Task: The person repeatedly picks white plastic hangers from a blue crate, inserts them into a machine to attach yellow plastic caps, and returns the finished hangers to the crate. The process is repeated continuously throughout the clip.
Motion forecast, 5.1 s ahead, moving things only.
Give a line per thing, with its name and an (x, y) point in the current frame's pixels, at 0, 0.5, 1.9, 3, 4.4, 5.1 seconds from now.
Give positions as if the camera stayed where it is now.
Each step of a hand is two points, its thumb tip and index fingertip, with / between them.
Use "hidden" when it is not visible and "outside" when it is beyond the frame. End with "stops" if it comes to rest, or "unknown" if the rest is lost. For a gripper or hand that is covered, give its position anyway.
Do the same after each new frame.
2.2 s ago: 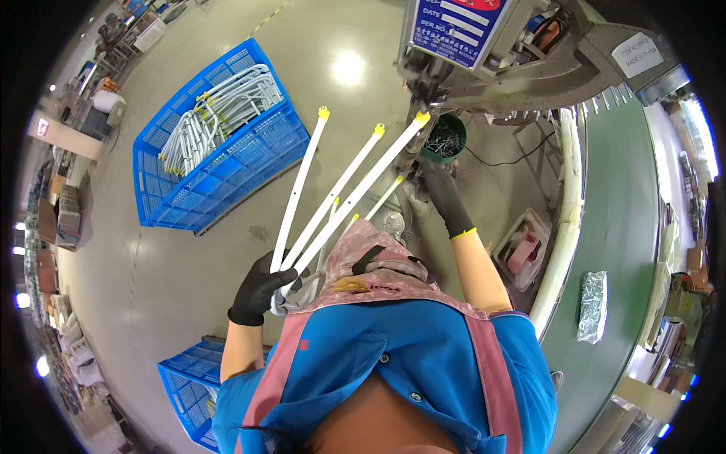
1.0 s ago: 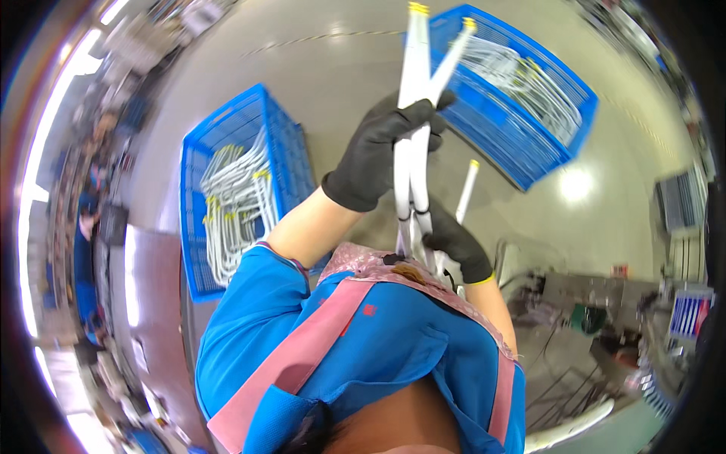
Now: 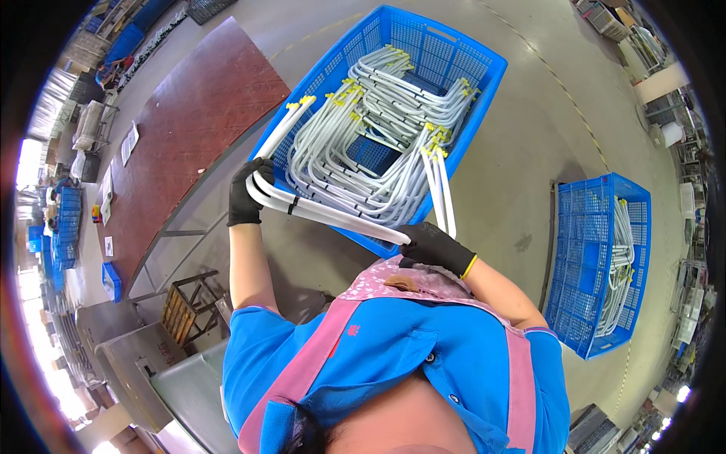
bunch of white U-shaped tubes with yellow caps: (331, 217) (347, 195) hidden hidden hidden hidden
bunch of white U-shaped tubes with yellow caps: hidden hidden (628, 259) (626, 258) (674, 289) (648, 370)
left hand: (255, 160)/(268, 156) (321, 190)/(320, 188) (597, 256)/(593, 257) (596, 259)/(596, 252) (649, 290)/(647, 292) (631, 340)/(623, 340)
right hand: (399, 249)/(397, 239) (445, 261)/(448, 252) (563, 341)/(560, 343) (585, 332)/(579, 334) (608, 324)/(605, 321) (634, 396)/(642, 375)

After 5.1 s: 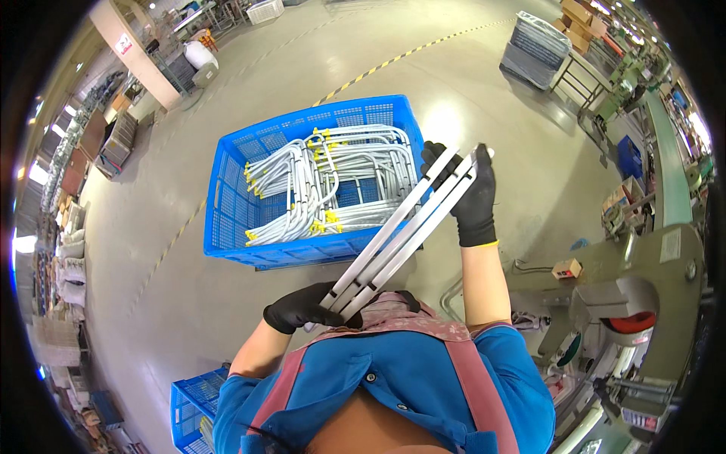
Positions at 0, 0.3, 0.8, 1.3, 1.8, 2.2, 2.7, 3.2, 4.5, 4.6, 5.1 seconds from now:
bunch of white U-shaped tubes with yellow caps: (399, 235) (400, 311) (398, 424) outside (511, 452) (517, 443) (513, 432) (494, 434) (508, 432) (509, 435) (516, 441)
left hand: (342, 325)/(360, 297) (330, 361)/(345, 338) (376, 409)/(392, 395) (404, 450)/(412, 427) (457, 450)/(458, 428) (459, 438)/(458, 421) (449, 428)/(450, 415) (456, 434)/(456, 423) (452, 431)/(450, 418) (453, 434)/(451, 422) (461, 435)/(461, 424)
right hand: (488, 148)/(437, 141) (500, 219)/(441, 205) (342, 421)/(340, 415) (511, 395)/(528, 382) (572, 375)/(576, 361) (572, 367)/(576, 358) (567, 360)/(573, 351) (562, 353)/(565, 347) (553, 365)/(556, 354) (553, 366)/(556, 355) (575, 366)/(577, 354)

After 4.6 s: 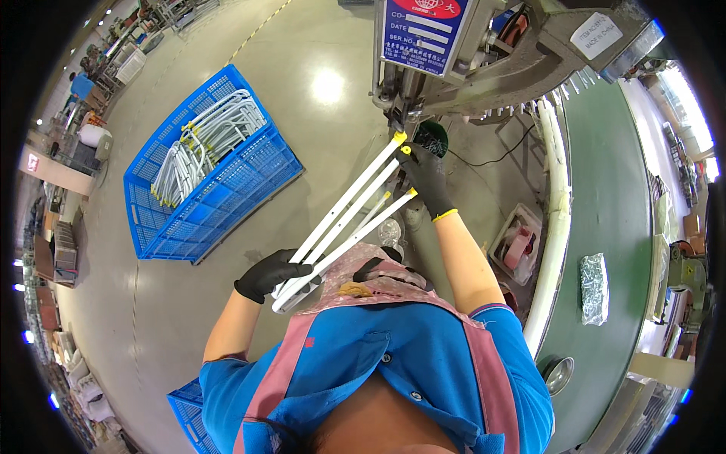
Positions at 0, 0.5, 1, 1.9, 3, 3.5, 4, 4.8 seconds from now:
bunch of white U-shaped tubes with yellow caps: (340, 225) (339, 220) (335, 217) (330, 228) (325, 217) (318, 229) (327, 225) (287, 199)
left hand: (311, 270)/(317, 264) (312, 263)/(319, 257) (307, 264)/(315, 261) (304, 278)/(309, 275) (303, 281)/(308, 265) (300, 287)/(308, 272) (307, 291)/(312, 274) (292, 213)/(295, 191)
right hand: (399, 154)/(402, 146) (406, 129)/(408, 123) (393, 134)/(400, 125) (382, 147)/(384, 133) (400, 128)/(400, 124) (392, 136)/(394, 135) (400, 159)/(404, 166) (383, 250)/(377, 246)

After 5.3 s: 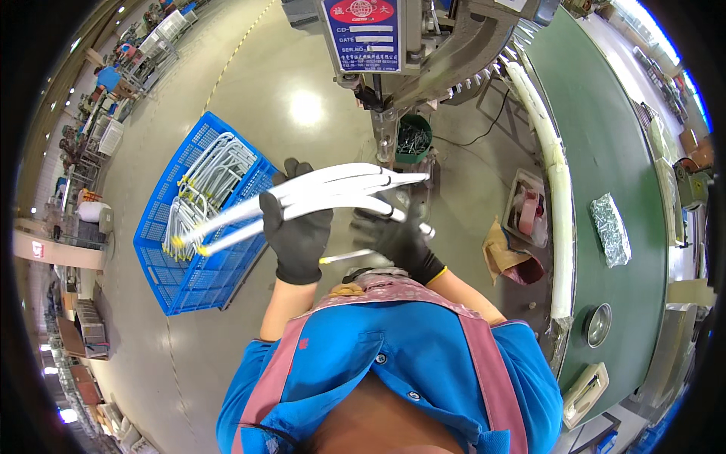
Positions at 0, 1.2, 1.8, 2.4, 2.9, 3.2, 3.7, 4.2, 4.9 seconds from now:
bunch of white U-shaped tubes with yellow caps: (352, 191) (394, 218) (349, 235) (337, 227) (335, 222) (332, 223) (336, 238) (349, 242) (353, 240)
left hand: (264, 196)/(277, 172) (369, 255)/(381, 241) (332, 268)/(340, 262) (319, 259)/(328, 253) (312, 255)/(322, 249) (305, 255)/(315, 250) (316, 264)/(323, 258) (332, 270)/(340, 259) (342, 272)/(347, 260)
right hand: (417, 199)/(373, 199) (325, 276)/(324, 276) (415, 149)/(419, 135) (392, 134)/(393, 123) (387, 136)/(392, 127) (382, 129)/(383, 117) (384, 145)/(380, 139) (417, 155)/(417, 149) (415, 153)/(416, 147)

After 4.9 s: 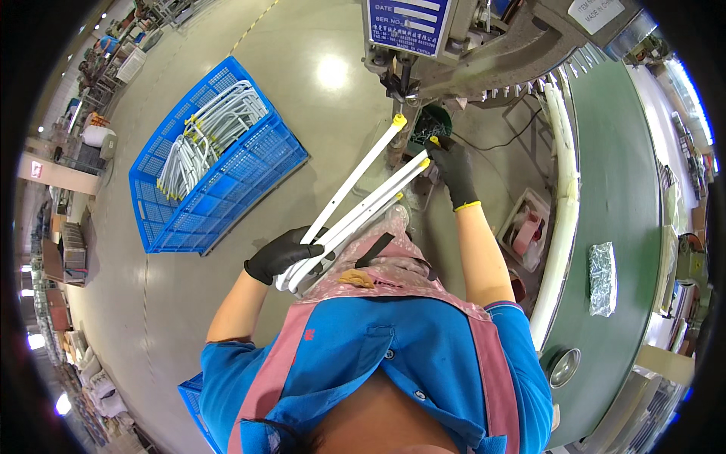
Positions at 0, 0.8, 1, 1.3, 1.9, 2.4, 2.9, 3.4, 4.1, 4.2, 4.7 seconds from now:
bunch of white U-shaped tubes with yellow caps: (344, 219) (343, 217) (338, 216) (344, 218) (339, 222) (341, 223) (330, 220) (334, 217) (326, 218) (320, 219) (318, 225)
left hand: (324, 250)/(332, 238) (319, 263)/(326, 251) (320, 264)/(325, 253) (329, 264)/(332, 251) (329, 266)/(331, 252) (326, 272)/(330, 265) (316, 277)/(318, 264) (315, 272)/(320, 252) (311, 276)/(316, 259) (307, 275)/(312, 255) (306, 276)/(312, 261)
right hand: (429, 145)/(432, 140) (405, 117)/(405, 108) (397, 116)/(396, 107) (398, 119)/(399, 108) (393, 117)/(396, 109) (382, 110)/(388, 110) (389, 115)/(394, 117) (404, 152)/(405, 155) (405, 119)/(406, 112) (400, 115)/(402, 108) (394, 116)/(396, 112)

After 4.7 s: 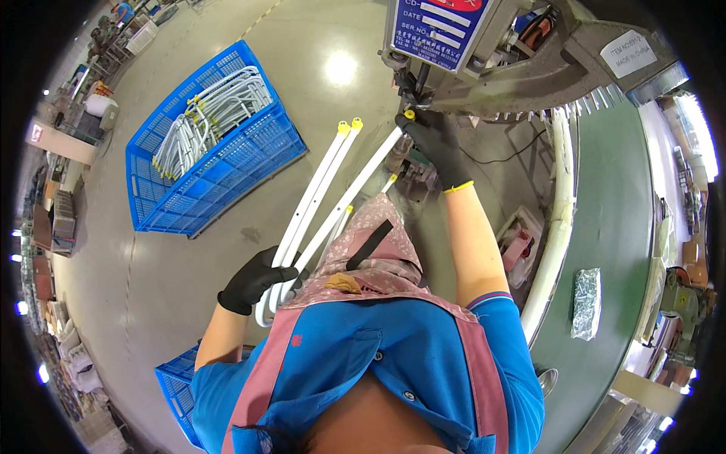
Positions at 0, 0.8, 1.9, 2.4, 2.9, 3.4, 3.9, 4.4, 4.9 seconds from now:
bunch of white U-shaped tubes with yellow caps: (310, 221) (316, 223) (227, 287) (270, 429) (262, 441) (220, 412) (220, 412) (220, 412) hidden
left hand: (295, 274)/(302, 259) (296, 275)/(304, 253) (175, 365)/(170, 342) outside outside (248, 428)/(247, 426) (229, 351)/(235, 354) (200, 274)/(206, 273) (196, 177)/(197, 178)
right hand: (401, 121)/(402, 118) (413, 157)/(414, 157) (249, 303)/(252, 305) (246, 426)/(247, 421) (227, 445)/(224, 444) (231, 365)/(224, 358) (310, 289)/(322, 284) (280, 205)/(287, 205) (293, 193)/(299, 194)

